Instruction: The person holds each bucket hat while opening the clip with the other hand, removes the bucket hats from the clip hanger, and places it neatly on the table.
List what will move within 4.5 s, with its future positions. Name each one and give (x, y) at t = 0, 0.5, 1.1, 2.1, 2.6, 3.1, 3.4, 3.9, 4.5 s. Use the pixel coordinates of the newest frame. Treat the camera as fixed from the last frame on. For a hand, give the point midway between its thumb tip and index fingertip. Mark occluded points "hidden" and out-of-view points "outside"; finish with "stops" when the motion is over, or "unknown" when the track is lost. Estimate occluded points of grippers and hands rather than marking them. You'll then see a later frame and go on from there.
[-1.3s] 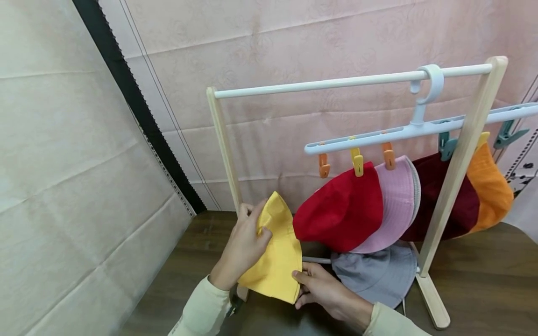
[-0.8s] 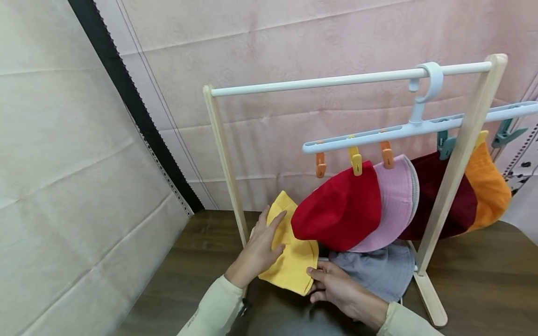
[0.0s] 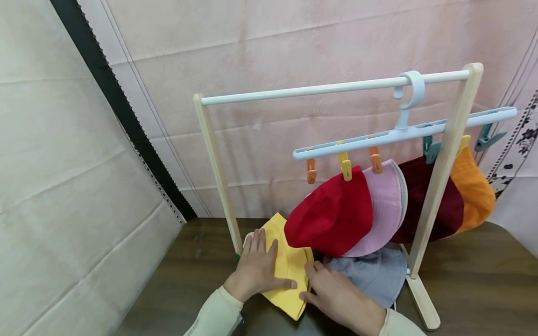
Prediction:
light blue clip hanger: (403, 133) (403, 133) (403, 133) (403, 133) (403, 133) (386, 134) stops
red bucket hat: (332, 214) (332, 214) (332, 214) (332, 214) (327, 215) (314, 211) (308, 208) (299, 201) (302, 201)
pink bucket hat: (385, 207) (385, 207) (385, 207) (384, 208) (382, 206) (367, 198) (359, 199) (350, 198) (350, 185)
left hand: (284, 260) (282, 264) (282, 266) (305, 219) (296, 212) (279, 198) (274, 190) (265, 185) (269, 186)
right hand: (303, 290) (304, 305) (309, 304) (392, 196) (383, 198) (369, 199) (367, 201) (359, 200) (349, 194)

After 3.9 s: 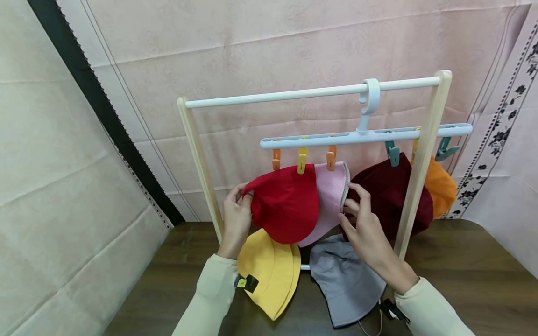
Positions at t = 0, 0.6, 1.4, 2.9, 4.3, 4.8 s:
orange bucket hat: (440, 189) (440, 189) (440, 189) (440, 189) (356, 199) (348, 212)
maroon bucket hat: (390, 196) (390, 196) (385, 195) (338, 203) (322, 240) (322, 240)
light blue clip hanger: (362, 136) (363, 135) (366, 135) (303, 141) (290, 141) (280, 145)
red bucket hat: (286, 203) (289, 203) (305, 206) (257, 194) (240, 186) (242, 193)
pink bucket hat: (331, 199) (329, 186) (277, 195) stops
left hand: (251, 188) (256, 189) (293, 178) (241, 168) (262, 187) (272, 186)
right hand: (343, 201) (333, 195) (356, 182) (352, 191) (351, 204) (345, 214)

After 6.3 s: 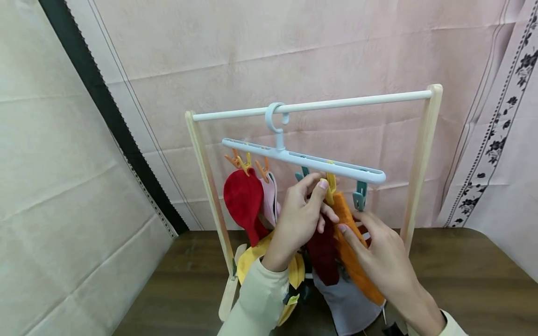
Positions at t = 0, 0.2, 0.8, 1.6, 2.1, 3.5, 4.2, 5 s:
orange bucket hat: (355, 247) (355, 248) (352, 255) (377, 238) (376, 240) (404, 253) (374, 277) (359, 274)
left hand: (329, 176) (330, 178) (328, 177) (354, 243) (339, 261) (364, 305) (331, 302) (309, 292)
right hand: (341, 220) (340, 219) (347, 228) (379, 205) (384, 204) (419, 194) (371, 219) (368, 223)

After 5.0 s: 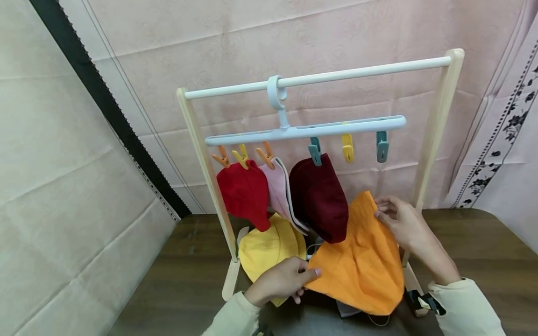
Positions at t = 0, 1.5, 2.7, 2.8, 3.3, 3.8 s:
orange bucket hat: (361, 260) (323, 276) (327, 279) (327, 279) (324, 285) (324, 285)
left hand: (310, 277) (269, 260) (291, 277) (290, 277) (304, 249) (317, 210)
right hand: (373, 208) (371, 247) (361, 256) (359, 252) (354, 205) (335, 195)

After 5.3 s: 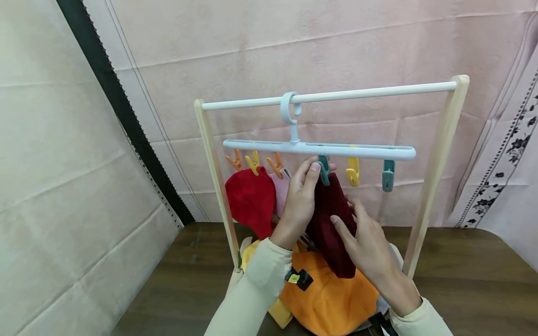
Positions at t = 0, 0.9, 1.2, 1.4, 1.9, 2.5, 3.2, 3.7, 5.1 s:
maroon bucket hat: (331, 225) (334, 231) (337, 231) (340, 232) (345, 231) (374, 236) (375, 243) (363, 249) (336, 252)
left hand: (322, 160) (322, 164) (324, 161) (324, 161) (340, 182) (345, 235) (331, 274) (319, 265) (297, 242)
right hand: (334, 207) (334, 203) (343, 204) (347, 205) (358, 201) (395, 190) (401, 189) (384, 200) (362, 224)

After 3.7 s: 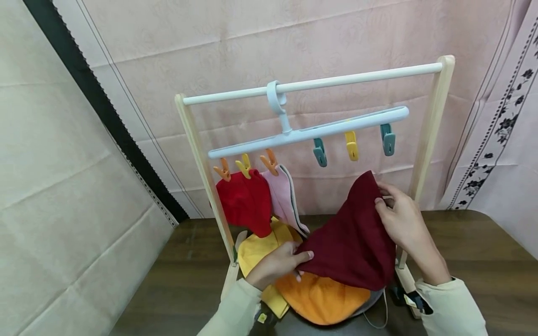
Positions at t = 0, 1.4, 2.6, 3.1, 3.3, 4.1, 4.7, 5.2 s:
maroon bucket hat: (355, 238) (329, 242) (330, 248) (329, 249) (328, 250) (321, 251) stops
left hand: (313, 256) (291, 234) (304, 253) (302, 255) (297, 245) (248, 176) (246, 168) (252, 171)
right hand: (374, 189) (354, 213) (351, 239) (351, 240) (354, 234) (330, 168) (324, 142) (334, 147)

